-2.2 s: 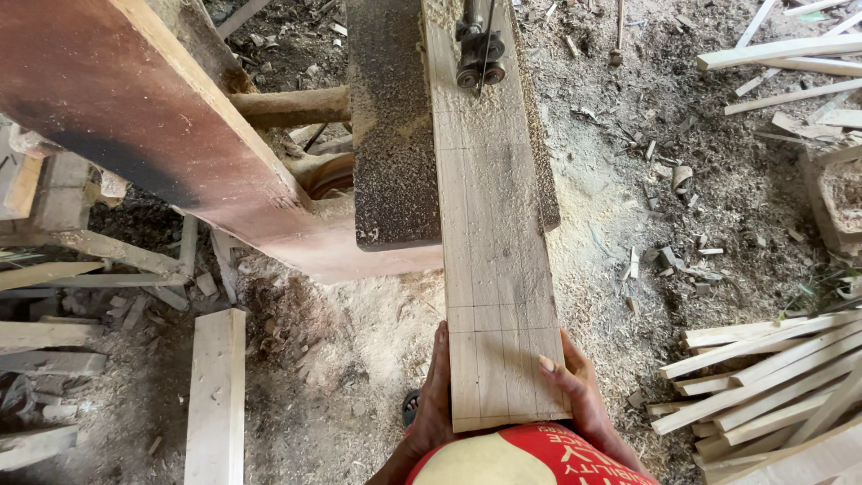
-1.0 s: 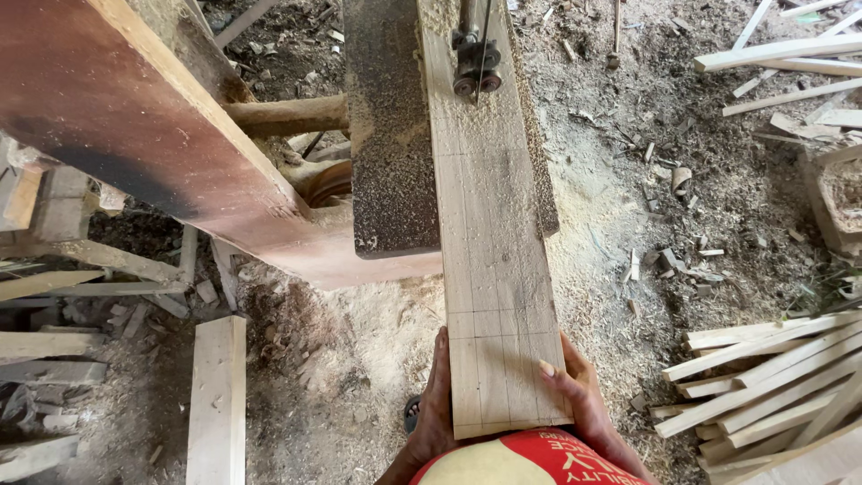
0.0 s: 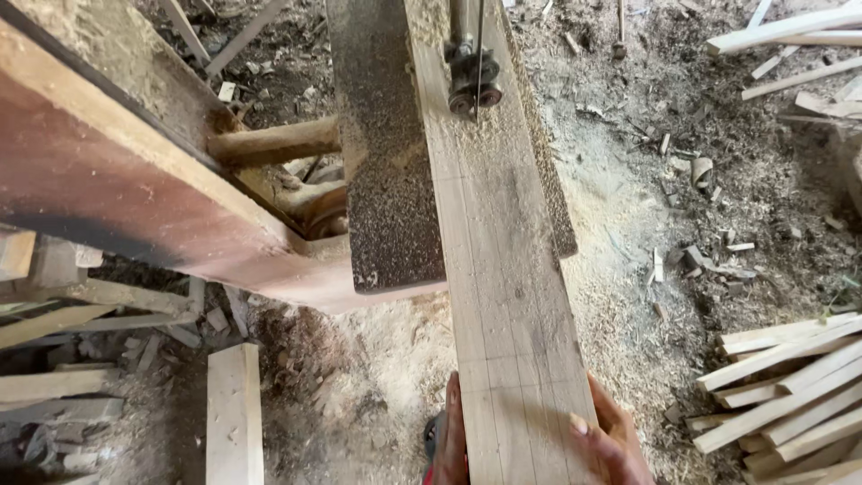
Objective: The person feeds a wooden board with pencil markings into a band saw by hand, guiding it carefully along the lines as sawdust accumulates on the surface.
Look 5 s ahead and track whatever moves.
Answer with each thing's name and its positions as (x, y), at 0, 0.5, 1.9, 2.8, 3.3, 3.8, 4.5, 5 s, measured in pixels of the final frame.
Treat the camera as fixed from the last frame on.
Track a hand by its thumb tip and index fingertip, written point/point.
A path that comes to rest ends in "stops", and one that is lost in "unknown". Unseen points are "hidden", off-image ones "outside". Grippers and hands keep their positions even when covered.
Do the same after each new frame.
left hand: (491, 436)/(450, 385) (517, 470)/(451, 379) (529, 478)/(451, 376) (527, 476)/(453, 373) (526, 473)/(453, 371) (525, 468)/(452, 369) (524, 465)/(451, 371) (521, 460)/(451, 370)
right hand: (570, 419)/(589, 370) (567, 446)/(576, 373) (565, 435)/(575, 355) (567, 431)/(577, 356) (569, 429)/(577, 348) (567, 427)/(575, 350) (566, 431)/(568, 346) (563, 432)/(568, 350)

